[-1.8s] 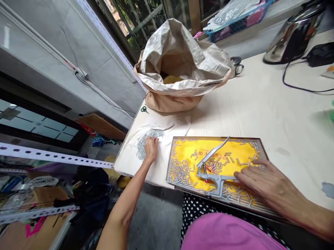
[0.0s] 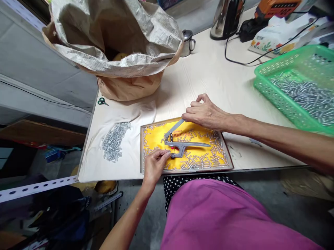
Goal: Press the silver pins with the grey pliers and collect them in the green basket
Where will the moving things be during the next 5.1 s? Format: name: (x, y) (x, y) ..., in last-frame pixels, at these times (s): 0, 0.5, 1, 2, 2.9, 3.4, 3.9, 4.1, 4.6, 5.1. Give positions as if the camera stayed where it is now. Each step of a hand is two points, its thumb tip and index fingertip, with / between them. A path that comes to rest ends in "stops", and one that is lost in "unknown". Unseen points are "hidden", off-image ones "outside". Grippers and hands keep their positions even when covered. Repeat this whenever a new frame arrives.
grey pliers: (181, 143) (181, 144) (181, 148) (182, 146) (180, 146) (181, 150) (182, 151) (183, 150) (180, 150) (180, 151)
silver pin: hidden hidden hidden hidden hidden hidden hidden (133, 131) (168, 157) (170, 158)
left hand: (170, 153)/(170, 154) (175, 152)/(173, 155) (177, 154)/(174, 157) (183, 147)/(178, 129) (190, 158)/(190, 156) (129, 131)/(130, 131) (128, 132)/(132, 133) (134, 134)/(136, 135) (169, 157)/(168, 162) (170, 158)/(169, 165)
right hand: (188, 117)/(189, 119) (184, 122)/(186, 121) (185, 147)/(182, 125) (190, 141)/(181, 131) (189, 130)/(192, 130) (192, 128)/(195, 128) (192, 129)/(195, 130) (192, 128)/(196, 129) (184, 126)/(189, 127) (184, 130)/(184, 127)

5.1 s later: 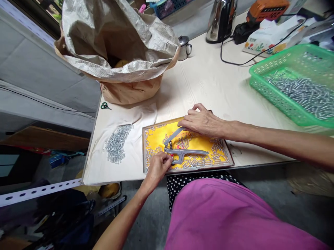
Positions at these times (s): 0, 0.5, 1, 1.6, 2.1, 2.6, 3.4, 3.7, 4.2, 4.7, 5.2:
grey pliers: (181, 150) (183, 153) (182, 153) (183, 148) (183, 143) (184, 141) (186, 152) (186, 152) (186, 153) (183, 151) (183, 151)
silver pin: hidden hidden hidden hidden hidden hidden hidden hidden (134, 140) (173, 159) (174, 160)
left hand: (172, 157)/(171, 165) (173, 159)/(174, 165) (172, 159)/(173, 164) (180, 149)/(174, 131) (181, 142)/(179, 134) (189, 152)/(194, 151) (125, 138)/(127, 140) (124, 139)/(126, 140) (135, 141)/(136, 141) (175, 158)/(172, 160) (177, 159)/(173, 162)
right hand: (184, 129)/(184, 127) (194, 164)/(183, 132) (193, 151)/(182, 133) (186, 143)/(176, 134) (189, 134)/(188, 137) (193, 125)/(196, 123) (195, 129)/(196, 128) (194, 129)/(196, 129) (192, 130)/(196, 130) (186, 128)/(190, 127) (185, 129)/(188, 127)

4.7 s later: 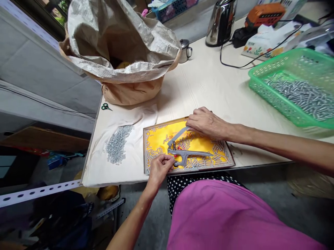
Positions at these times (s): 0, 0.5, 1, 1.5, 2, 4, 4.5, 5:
left hand: (176, 158)/(173, 160) (178, 159)/(174, 162) (178, 161)/(174, 163) (179, 161)/(175, 163) (184, 159)/(180, 143) (133, 128)/(133, 130) unknown
right hand: (187, 129)/(191, 128) (186, 129)/(189, 128) (186, 131)/(186, 128) (193, 159)/(183, 131) (196, 149)/(183, 136) (196, 130)/(195, 130) (196, 130)/(197, 130) (191, 130)/(194, 131)

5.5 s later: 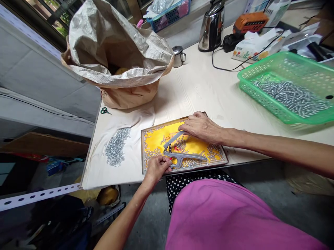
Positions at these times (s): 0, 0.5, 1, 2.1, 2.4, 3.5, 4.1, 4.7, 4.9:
grey pliers: (180, 154) (181, 157) (181, 156) (183, 142) (185, 139) (183, 151) stops
silver pin: hidden hidden hidden hidden hidden hidden (166, 152) (172, 158) (172, 159)
left hand: (174, 161)/(170, 163) (175, 163)/(171, 165) (175, 162)/(171, 165) (184, 147)/(186, 138) (192, 150)/(194, 148) (127, 137)/(129, 139) (167, 153)/(167, 155) (173, 158)/(170, 159) (174, 158)/(171, 160)
right hand: (183, 132)/(184, 131) (189, 166)/(180, 134) (190, 156)/(180, 136) (188, 146)/(187, 131) (195, 122)/(198, 123) (193, 131)/(194, 131) (190, 130)/(193, 130) (188, 133)/(188, 130) (187, 154)/(184, 129)

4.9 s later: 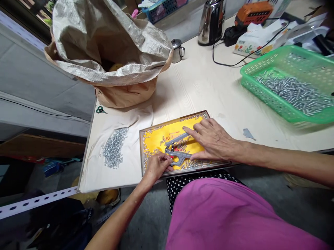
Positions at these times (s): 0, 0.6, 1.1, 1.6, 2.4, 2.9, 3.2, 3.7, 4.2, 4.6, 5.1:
grey pliers: (182, 153) (182, 154) (182, 150) (183, 148) (189, 144) (184, 154) (183, 159) (182, 158) (180, 158) stops
silver pin: hidden hidden hidden hidden hidden hidden hidden (127, 135) (169, 161) (170, 162) (171, 163)
left hand: (174, 159)/(171, 161) (174, 159)/(171, 162) (180, 150)/(179, 134) (184, 151)/(183, 140) (125, 139)/(127, 140) (126, 138)/(128, 140) (125, 137)/(128, 138) (129, 138)/(131, 137) (171, 160)/(168, 162) (172, 160)/(169, 163) (173, 161)/(170, 163)
right hand: (189, 155)/(185, 129) (194, 156)/(187, 135) (188, 148)/(181, 137) (188, 150)/(186, 141) (203, 123)/(205, 123) (194, 132)/(199, 132) (192, 136)/(195, 136) (191, 136)/(193, 135) (189, 136)/(193, 135) (183, 132)/(188, 130) (188, 163)/(180, 132)

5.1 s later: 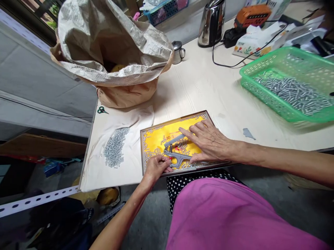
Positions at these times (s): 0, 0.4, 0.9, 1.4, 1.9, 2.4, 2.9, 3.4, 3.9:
grey pliers: (180, 155) (181, 155) (179, 154) (182, 144) (182, 140) (189, 148) (188, 150) (182, 151) (183, 151)
silver pin: hidden hidden hidden hidden hidden hidden hidden (147, 152) (171, 155)
left hand: (174, 161)/(170, 162) (174, 161)/(171, 163) (177, 159)/(172, 148) (181, 148)/(179, 140) (186, 151)/(189, 148) (126, 144)/(129, 144) (119, 146)/(122, 147) (148, 153)/(147, 153) (171, 155)/(172, 157)
right hand: (188, 162)/(181, 131) (190, 158)/(182, 135) (191, 153)/(180, 139) (191, 142)/(188, 143) (192, 129)/(194, 126) (200, 127)/(204, 127) (199, 131)/(203, 130) (192, 130)/(197, 130) (191, 128)/(196, 129)

